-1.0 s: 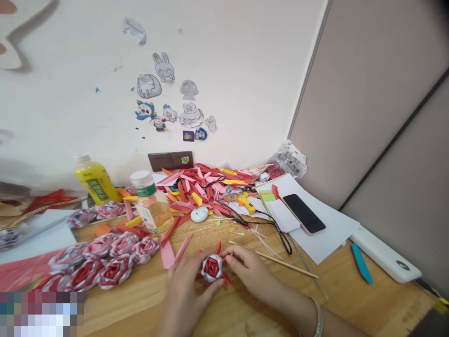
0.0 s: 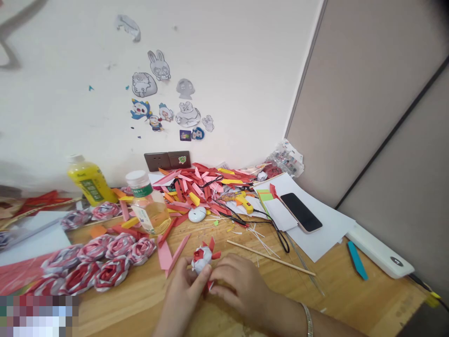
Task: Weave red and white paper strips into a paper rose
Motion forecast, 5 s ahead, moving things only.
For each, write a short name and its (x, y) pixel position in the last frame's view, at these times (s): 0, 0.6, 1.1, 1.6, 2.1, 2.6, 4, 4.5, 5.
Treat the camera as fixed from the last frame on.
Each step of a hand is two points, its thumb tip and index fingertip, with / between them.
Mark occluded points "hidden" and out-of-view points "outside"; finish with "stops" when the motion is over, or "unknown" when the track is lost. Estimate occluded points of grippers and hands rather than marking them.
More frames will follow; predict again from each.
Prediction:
red and white paper rose: (202, 259) (216, 275) (211, 282) (220, 287) (222, 298) (225, 310) (223, 311) (223, 318) (222, 314)
left hand: (212, 260)/(203, 264) (211, 268)/(206, 252) (221, 283)/(219, 264) (215, 274)/(221, 264) (221, 283)/(219, 284) (226, 284)/(220, 291) (225, 288)/(223, 294) (229, 290)/(213, 295) (222, 289)/(217, 294)
right hand: (210, 293)/(206, 287) (231, 249)/(226, 258) (218, 265)/(220, 257) (217, 269)/(218, 264) (216, 282)/(226, 274) (220, 284)/(221, 278) (223, 291)/(227, 289) (222, 294)/(224, 290) (222, 286)/(227, 289)

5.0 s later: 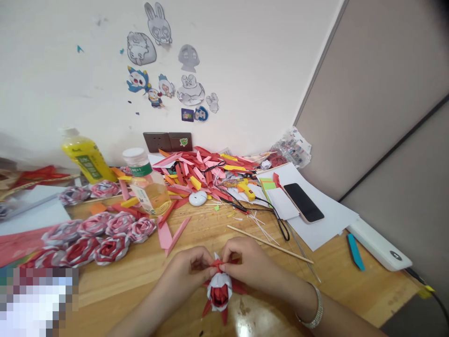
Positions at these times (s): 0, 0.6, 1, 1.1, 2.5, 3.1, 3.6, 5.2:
red and white paper rose: (220, 292) (219, 292) (221, 289) (221, 292) (213, 285) (209, 284) (212, 287) hidden
left hand: (220, 270)/(215, 274) (217, 272)/(216, 278) (215, 256)/(218, 254) (217, 261)/(217, 261) (210, 250)/(205, 261) (209, 250)/(205, 264) (217, 252)/(212, 261) unknown
right hand: (220, 267)/(225, 270) (216, 270)/(226, 277) (219, 266)/(225, 271) (218, 268)/(224, 272) (214, 264)/(211, 278) (209, 274)/(207, 273) (208, 278)/(205, 279) (288, 194)/(295, 187)

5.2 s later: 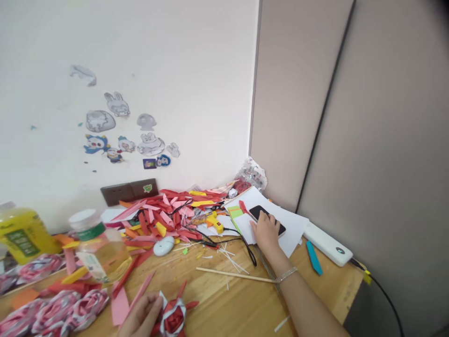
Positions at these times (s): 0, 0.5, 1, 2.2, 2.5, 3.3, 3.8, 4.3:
red and white paper rose: hidden hidden (183, 294) (190, 291) (186, 282) (185, 282) (187, 283) (190, 283)
right hand: (254, 221)/(259, 212) (195, 275)/(191, 275) (191, 273)/(188, 282) (192, 269)/(186, 269) (192, 269)/(184, 270) (190, 273)/(185, 273) (190, 273)/(185, 274) (192, 270)/(188, 272)

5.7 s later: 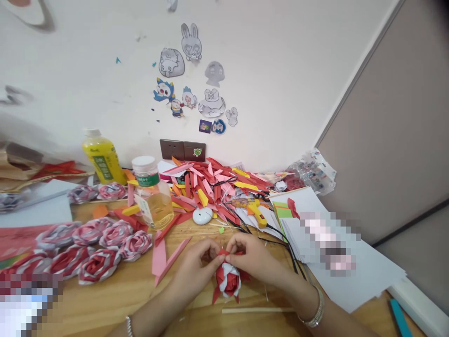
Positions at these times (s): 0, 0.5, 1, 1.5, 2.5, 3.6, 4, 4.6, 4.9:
red and white paper rose: (228, 279) (230, 283) (224, 285) (225, 282) (226, 278) (225, 266) (224, 266) (223, 264) (227, 264)
long wooden skewer: (261, 310) (261, 310) (261, 310) (261, 310) (261, 310) (275, 282) hidden (365, 250) (353, 248)
left hand: (226, 254)/(221, 262) (225, 261)/(223, 268) (228, 257)/(216, 260) (228, 252)/(218, 258) (226, 251)/(216, 256) (222, 242)/(211, 247) (222, 245)/(214, 249) stops
right hand: (225, 258)/(227, 257) (232, 262)/(230, 265) (223, 263)/(221, 272) (235, 262)/(217, 267) (234, 262)/(215, 274) (275, 277)/(275, 288) unknown

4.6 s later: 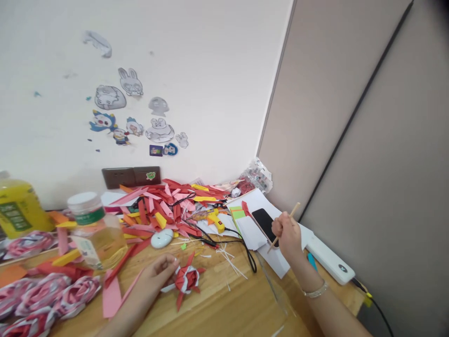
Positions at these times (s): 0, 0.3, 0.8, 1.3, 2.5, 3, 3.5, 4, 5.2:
red and white paper rose: (187, 279) (189, 277) (183, 265) (180, 270) hidden (177, 272) (184, 276) (188, 282) (187, 289)
long wooden skewer: (283, 227) (281, 229) (213, 243) hidden (210, 253) stops
left hand: (184, 261)/(177, 266) (185, 260)/(176, 267) (175, 254)/(172, 262) (177, 258)/(176, 251) unknown
right hand: (283, 212)/(284, 229) (275, 221)/(276, 237) (214, 239)/(206, 235) (178, 256)/(174, 255) unknown

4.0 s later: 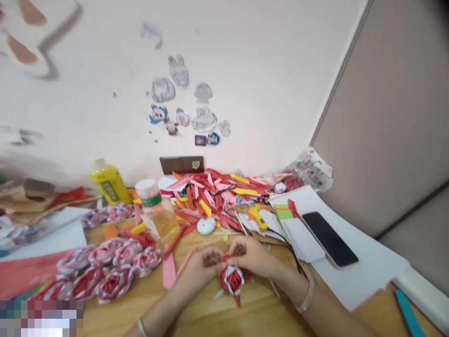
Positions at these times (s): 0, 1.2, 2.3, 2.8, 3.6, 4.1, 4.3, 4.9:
red and white paper rose: (232, 278) (231, 286) (226, 277) (231, 266) (228, 264) (228, 265) (228, 273) (228, 282)
left hand: (232, 266)/(225, 265) (230, 264)/(224, 269) (221, 253)/(219, 261) (222, 253)/(223, 256) (221, 260)/(224, 251) (222, 262)/(221, 253) (223, 263)/(220, 261) (228, 260)/(220, 267)
right hand: (224, 268)/(230, 261) (227, 271)/(226, 281) (224, 264)/(223, 278) (229, 252)/(229, 247) (228, 252)/(227, 248) (225, 255)/(223, 253) (223, 260)/(224, 257) (224, 264)/(230, 261)

